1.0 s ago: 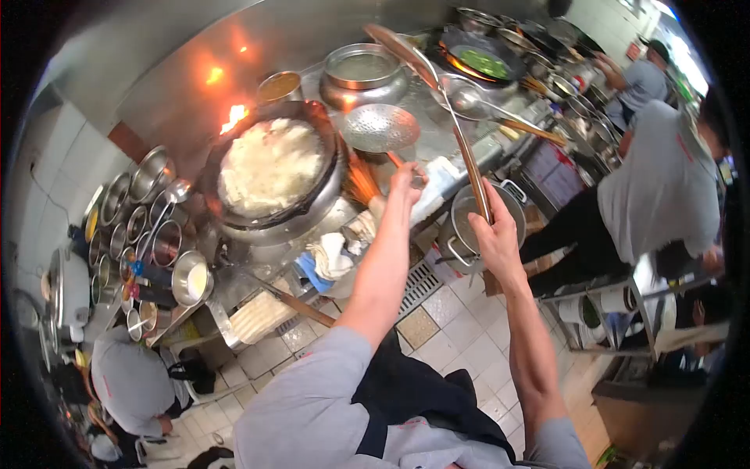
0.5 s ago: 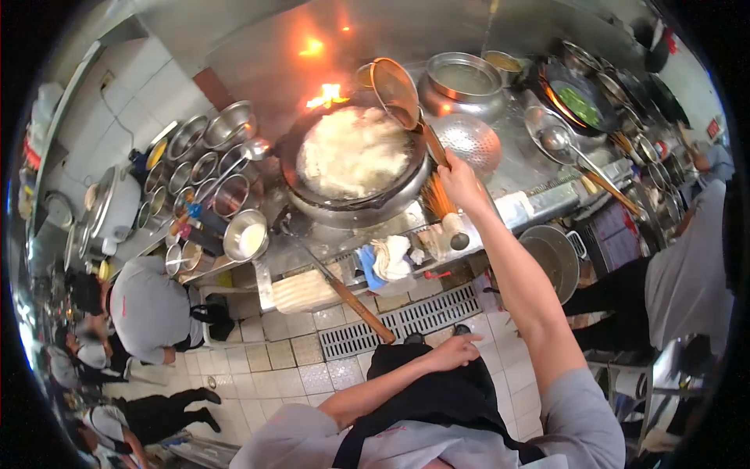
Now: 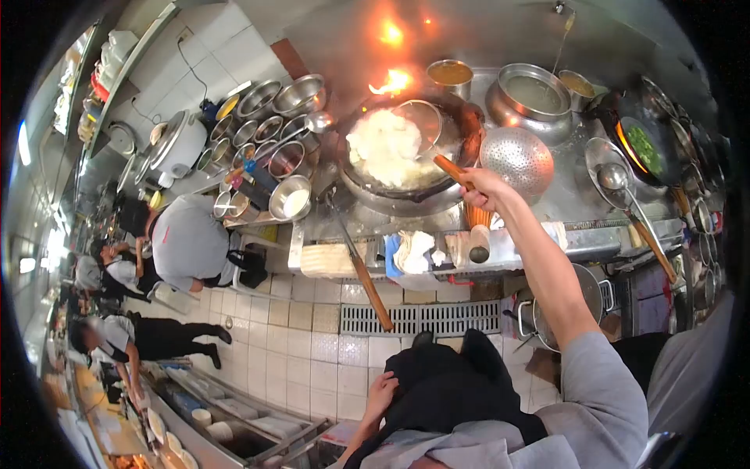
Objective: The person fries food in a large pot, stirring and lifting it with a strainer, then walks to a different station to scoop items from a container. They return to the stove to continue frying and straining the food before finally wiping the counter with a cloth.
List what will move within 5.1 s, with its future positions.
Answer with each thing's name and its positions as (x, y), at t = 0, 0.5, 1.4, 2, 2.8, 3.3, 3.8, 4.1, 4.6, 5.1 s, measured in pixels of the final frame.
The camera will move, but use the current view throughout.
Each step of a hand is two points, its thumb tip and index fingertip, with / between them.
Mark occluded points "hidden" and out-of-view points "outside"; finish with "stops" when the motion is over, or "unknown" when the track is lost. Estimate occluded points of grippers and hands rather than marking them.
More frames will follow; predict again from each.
wire mesh strainer with wooden handle: (428, 143) (420, 149) (525, 158) (590, 169) (483, 114) (425, 160) (413, 156) (427, 163) (514, 169) (573, 173)
pale fried food pieces: (387, 147) (384, 141) (491, 119) (520, 164) stops
left hand: (395, 381)/(393, 373) (401, 402)/(397, 393) (382, 412)/(379, 410) (386, 401)/(383, 399) (393, 409)/(393, 406) (394, 426)/(392, 422) (387, 425)/(383, 423) (381, 420)/(378, 418) unknown
right hand: (460, 178)/(457, 176) (443, 187)/(441, 188) (556, 240)/(554, 225) (593, 246)/(602, 224) (522, 183)/(520, 161) (447, 199)/(450, 200) (439, 186)/(444, 195) (462, 201)/(463, 202) (547, 250)/(545, 234) (578, 248)/(582, 228)

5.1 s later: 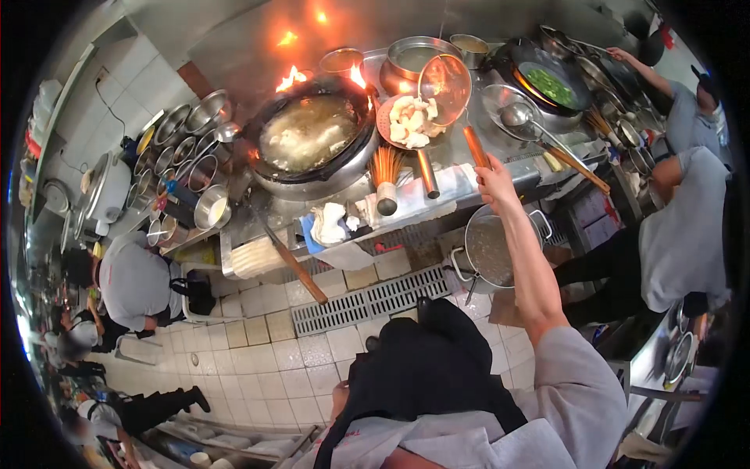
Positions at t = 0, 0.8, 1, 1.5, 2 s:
wire mesh strainer with wooden handle: (454, 106) (472, 73) (414, 64) (347, 103) (301, 133)
left hand: (354, 384)/(352, 382) (380, 298)/(379, 290) (409, 263)/(408, 252) (395, 293)/(393, 282) (370, 324)/(370, 314)
right hand: (479, 171)/(479, 153) (492, 141)/(498, 118) (461, 145)/(463, 127) (378, 148)/(373, 139) (331, 157)/(334, 162)

